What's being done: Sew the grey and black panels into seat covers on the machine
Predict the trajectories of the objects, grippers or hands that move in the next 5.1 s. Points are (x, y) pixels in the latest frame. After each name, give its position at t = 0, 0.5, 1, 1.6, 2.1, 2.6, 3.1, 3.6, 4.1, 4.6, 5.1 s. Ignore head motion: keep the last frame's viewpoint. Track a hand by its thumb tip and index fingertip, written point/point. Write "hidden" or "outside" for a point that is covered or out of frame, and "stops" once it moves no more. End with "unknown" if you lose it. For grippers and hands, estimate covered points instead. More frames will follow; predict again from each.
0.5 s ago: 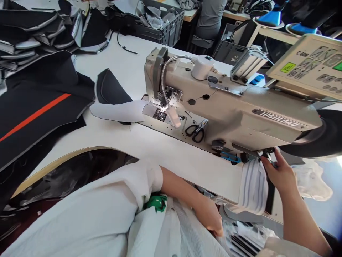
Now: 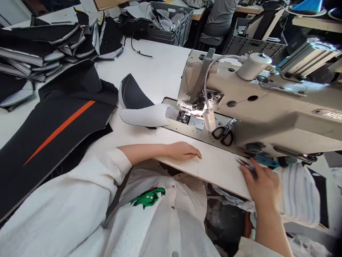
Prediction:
metal bobbin with black thread: hidden (170, 131) (170, 131) (177, 127) (170, 122) (183, 126) (186, 118) stops
left hand: (194, 155)/(201, 160) (172, 122)/(180, 121) (168, 114)/(180, 119) (175, 129)/(176, 126) (170, 121)/(169, 122) (181, 126)/(181, 127) (175, 123)/(183, 116) (175, 123)/(184, 118) (176, 123)/(184, 119) (177, 123)/(181, 122) (175, 119)/(176, 122)
right hand: (244, 167)/(251, 158) (174, 137)/(172, 129) (169, 135)/(168, 128) (177, 126)/(178, 126) (175, 133)/(172, 134) (186, 127)/(185, 129) (190, 116)/(190, 118) (186, 125)/(189, 118) (184, 125)/(188, 119) (183, 125)/(188, 118) (195, 143)/(193, 139)

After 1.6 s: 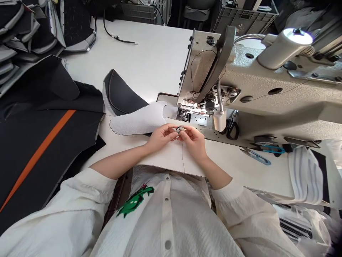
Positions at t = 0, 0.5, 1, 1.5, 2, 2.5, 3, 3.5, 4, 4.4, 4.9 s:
blue thread snips: (256, 156) (256, 156) (256, 156) (256, 156) (256, 156) (256, 156) (256, 156) (256, 156) (249, 157) (192, 128) (192, 124)
metal bobbin with black thread: (179, 130) (170, 124) (185, 126) (186, 115) (187, 116) (186, 118) (186, 118) (185, 115) stops
left hand: (178, 133)/(178, 128) (171, 124)/(169, 126) (184, 128)/(183, 127) (175, 123)/(183, 113) (175, 123)/(184, 116) (176, 123)/(183, 116) (177, 123)/(181, 121) (175, 119)/(176, 122) (173, 115)/(172, 119) (173, 118)/(170, 120) (176, 117)/(171, 120)
right hand: (181, 131)/(181, 128) (178, 137)/(174, 138) (189, 128)/(187, 129) (190, 113)/(190, 114) (187, 124)/(190, 115) (185, 124)/(188, 116) (185, 124)/(188, 115) (202, 145)/(198, 139) (245, 157)/(244, 153) (193, 131)/(191, 127) (194, 127)/(191, 123)

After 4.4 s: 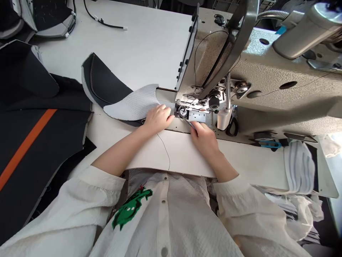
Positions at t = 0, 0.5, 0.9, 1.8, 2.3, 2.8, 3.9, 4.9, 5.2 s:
blue thread snips: (191, 126) (190, 121) (187, 119) (189, 119) (190, 118) (176, 120) (207, 161) (194, 163) (201, 163)
metal bobbin slide plate: (198, 116) (198, 116) (198, 116) (198, 116) (188, 114) stops
left hand: (170, 115)/(167, 118) (173, 114)/(168, 117) (172, 108)/(169, 111) (170, 106)/(167, 111) (170, 107)/(167, 111) (171, 105)/(167, 110) (198, 120)/(198, 106) (201, 83)/(175, 102) (166, 153)/(151, 162)

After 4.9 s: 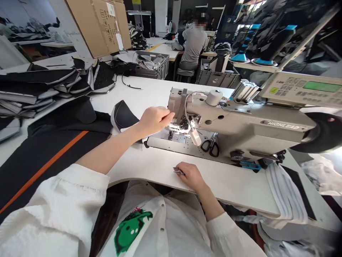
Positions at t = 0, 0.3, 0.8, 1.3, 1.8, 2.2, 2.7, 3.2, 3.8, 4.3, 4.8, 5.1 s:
blue thread snips: (179, 171) (182, 168) (181, 153) (170, 166) (173, 170) (172, 168) (175, 168) (174, 168) (173, 162) (173, 165) (172, 166) (174, 163)
black needle thread: hidden hidden hidden hidden hidden (175, 149) (164, 149) (168, 150) (163, 145) (167, 144) (169, 151) (170, 150)
left hand: (172, 113)/(160, 121) (156, 156)/(145, 163) (154, 145)/(159, 146) (176, 120)/(169, 132) (180, 119)/(171, 135) (177, 123)/(168, 136) (171, 125)/(167, 135) (178, 123)/(169, 135) (165, 130)/(164, 136) (169, 133)/(169, 137) (170, 143)/(171, 145) (170, 139)/(171, 142)
right hand: (180, 170)/(177, 172) (180, 164)/(176, 166) (173, 148)/(168, 145) (172, 164)/(161, 162) (173, 166)/(164, 167) (174, 165)/(163, 164) (176, 166)/(167, 167) (175, 166)/(166, 167) (176, 161)/(165, 155) (177, 164)/(166, 161) stops

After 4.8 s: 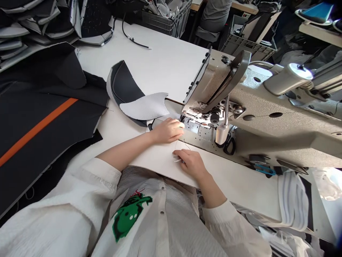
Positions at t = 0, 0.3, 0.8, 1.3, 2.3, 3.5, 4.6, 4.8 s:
blue thread snips: (179, 160) (183, 158) (181, 162) (211, 163) (188, 140) (182, 142) (184, 141) (184, 135)
black needle thread: (178, 142) (180, 143) (183, 143) (191, 137) (181, 128) (185, 114) stops
left hand: (182, 134)/(182, 135) (183, 128)/(183, 131) (185, 137)/(186, 140) (178, 131)/(179, 132) (178, 125)/(176, 128) (181, 114)/(178, 117) (183, 114)/(181, 116) (183, 115)/(182, 116)
right hand: (183, 159)/(174, 155) (186, 158)/(175, 155) (184, 161)/(175, 159) (208, 153)/(201, 148) (186, 135)/(183, 139) (183, 145)/(180, 141) (187, 143)/(181, 130) (188, 138)/(183, 122)

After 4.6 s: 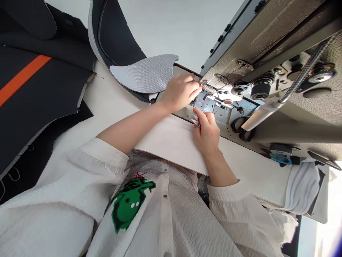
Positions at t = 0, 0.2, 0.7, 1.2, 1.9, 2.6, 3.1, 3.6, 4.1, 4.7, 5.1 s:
blue thread snips: (197, 123) (197, 116) (195, 110) (202, 131) (200, 127) (199, 127) (200, 127) (200, 127) (197, 116) (196, 111) (186, 137)
black needle thread: (203, 87) (203, 88) (202, 91) (200, 108) (198, 92) (198, 90) (197, 90) (199, 89) (198, 91) (200, 95) (191, 112)
left hand: (199, 87)/(196, 91) (199, 88)/(197, 90) (199, 89)/(198, 90) (195, 110)/(200, 112) (189, 92)/(190, 98) (190, 91)/(192, 97) (188, 91)/(191, 97) (190, 91)/(192, 98) (193, 92)/(193, 98) (194, 92)/(194, 96) (188, 84)/(189, 87)
right hand: (199, 126)/(193, 109) (201, 119)/(198, 99) (200, 114)/(198, 95) (206, 131)/(196, 112) (199, 123)/(195, 114) (200, 125)/(194, 114) (200, 124)/(194, 114) (199, 123)/(194, 114) (201, 118)/(196, 102) (200, 116)/(196, 99) (193, 136)/(183, 121)

